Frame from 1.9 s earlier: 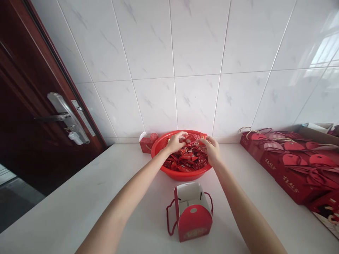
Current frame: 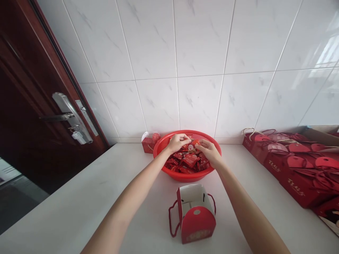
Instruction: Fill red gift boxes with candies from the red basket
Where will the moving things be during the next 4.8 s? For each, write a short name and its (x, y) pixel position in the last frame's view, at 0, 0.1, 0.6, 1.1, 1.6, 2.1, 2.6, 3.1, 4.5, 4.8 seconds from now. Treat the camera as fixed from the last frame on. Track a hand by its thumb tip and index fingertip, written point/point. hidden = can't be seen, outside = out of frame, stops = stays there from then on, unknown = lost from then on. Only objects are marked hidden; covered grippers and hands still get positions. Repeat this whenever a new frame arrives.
handful of red wrapped candies: (195, 145) (194, 145) (200, 144) (202, 143) (200, 143) (199, 142) (198, 143) (198, 145) (202, 139) (201, 139)
left hand: (193, 140)/(189, 143) (193, 140)/(190, 143) (185, 149)/(188, 150) (185, 157)/(189, 153) (187, 144)/(190, 140) (188, 143)/(190, 135) (191, 145)/(194, 135) (195, 143)/(195, 141) (195, 153)/(193, 151) (197, 149)/(195, 149)
right hand: (193, 144)/(198, 146) (192, 145)/(197, 147) (196, 141)/(199, 145) (199, 141)/(201, 139) (200, 142)/(201, 141) (201, 143)/(200, 140) (197, 142)/(199, 142) (194, 146)/(197, 144) (199, 139)/(202, 139) (201, 137)/(204, 139)

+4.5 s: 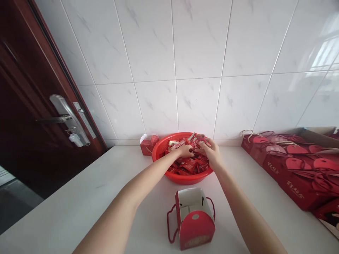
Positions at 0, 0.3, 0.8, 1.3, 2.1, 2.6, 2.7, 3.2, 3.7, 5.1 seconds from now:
handful of red wrapped candies: (200, 141) (199, 141) (202, 140) (201, 140) (202, 139) (203, 138) (203, 138) (204, 138) (205, 138) (207, 139)
left hand: (194, 156)/(192, 153) (196, 152)/(194, 152) (190, 145)/(189, 142) (185, 139)/(186, 137) (181, 140)/(183, 143) (192, 156)/(196, 155) (191, 156)/(195, 154) (187, 145)/(192, 142) (186, 144)/(191, 141) (191, 138)/(192, 132)
right hand: (198, 141)/(200, 141) (199, 139)/(203, 141) (202, 139)/(206, 141) (201, 140)/(202, 141) (200, 142)/(201, 139) (201, 141)/(203, 140) (200, 142)/(203, 140) (201, 141)/(203, 139) (202, 141)/(204, 140) (205, 140)/(206, 140)

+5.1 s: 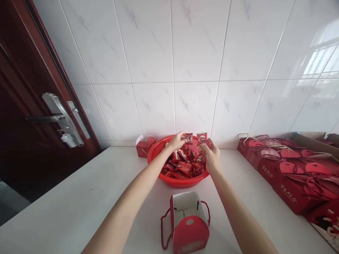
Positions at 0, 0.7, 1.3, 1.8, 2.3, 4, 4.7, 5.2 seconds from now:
red gift box with rope handles: (189, 224) (189, 224) (189, 224) (189, 224) (187, 227) (197, 216) (197, 222) (197, 222)
handful of red wrapped candies: (204, 142) (193, 145) (191, 147) (203, 167) (185, 204) (192, 213) stops
left hand: (188, 140)/(189, 134) (181, 145)/(184, 143) (178, 152)/(186, 153) (179, 200)/(164, 220) (176, 217)/(180, 213) (187, 242)/(193, 199) (187, 164)/(191, 166) (195, 156)/(194, 153)
right hand: (202, 143)/(203, 143) (192, 144)/(193, 145) (188, 147)/(189, 148) (206, 171)/(204, 174) (189, 200)/(173, 198) (201, 196)/(189, 188) (222, 178)/(214, 168) (216, 173)/(212, 173)

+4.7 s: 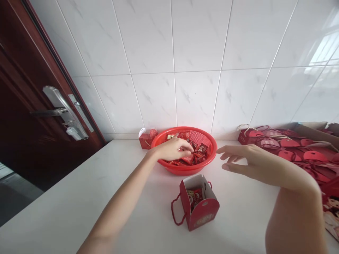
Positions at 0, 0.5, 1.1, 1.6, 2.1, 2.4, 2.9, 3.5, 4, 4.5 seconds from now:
orange-red candy packet: hidden hidden hidden hidden hidden hidden (199, 148) (205, 142) (202, 159) (198, 194)
left hand: (189, 153)/(193, 155) (196, 147)/(195, 144) (195, 150)/(194, 149) (194, 149)/(194, 148) (197, 138)/(195, 139) (194, 140)/(196, 138) (197, 153)/(196, 153) (207, 143)/(202, 144) (201, 172)/(199, 166) unknown
right hand: (223, 164)/(215, 156) (217, 160)/(213, 160) (215, 160)/(210, 154) (214, 160)/(210, 155) (214, 159)/(210, 154) (215, 159)/(210, 153) (214, 160)/(209, 153) (214, 148)/(209, 142) (213, 155)/(214, 160) (208, 183)/(213, 197)

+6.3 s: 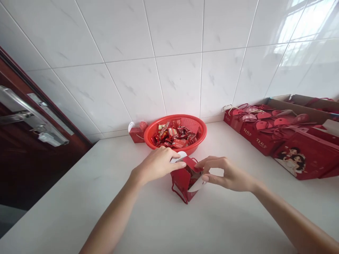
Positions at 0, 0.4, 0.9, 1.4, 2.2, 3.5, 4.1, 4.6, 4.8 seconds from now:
red gift box with rope handles: (187, 181) (190, 180) (189, 181) (192, 180) (191, 178) (196, 168) (199, 166) (201, 167) (203, 167)
right hand: (201, 178)/(206, 182) (202, 176)/(199, 172) (196, 173)/(195, 166) (201, 165)/(199, 159) (195, 171)/(194, 172) (188, 150)/(196, 157) (200, 153)/(204, 153) (204, 155)/(204, 154) (204, 149)/(203, 149)

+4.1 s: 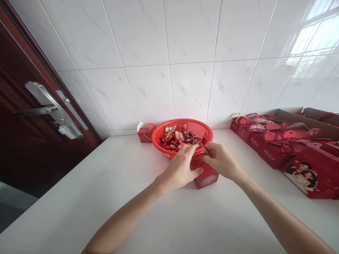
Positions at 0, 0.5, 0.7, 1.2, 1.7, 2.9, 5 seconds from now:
red gift box with rope handles: (204, 171) (206, 173) (207, 172) (221, 175) (278, 178) (300, 176) hidden
left hand: (202, 169)/(201, 147) (202, 168)/(201, 167) (203, 168)/(200, 166) (219, 182)/(210, 152) (217, 197)/(223, 180) (215, 198)/(226, 189) unknown
right hand: (206, 158)/(210, 158) (210, 161)/(210, 159) (211, 154)/(209, 154) (224, 150)/(222, 149) (290, 151)/(288, 150) (250, 171)/(249, 168) unknown

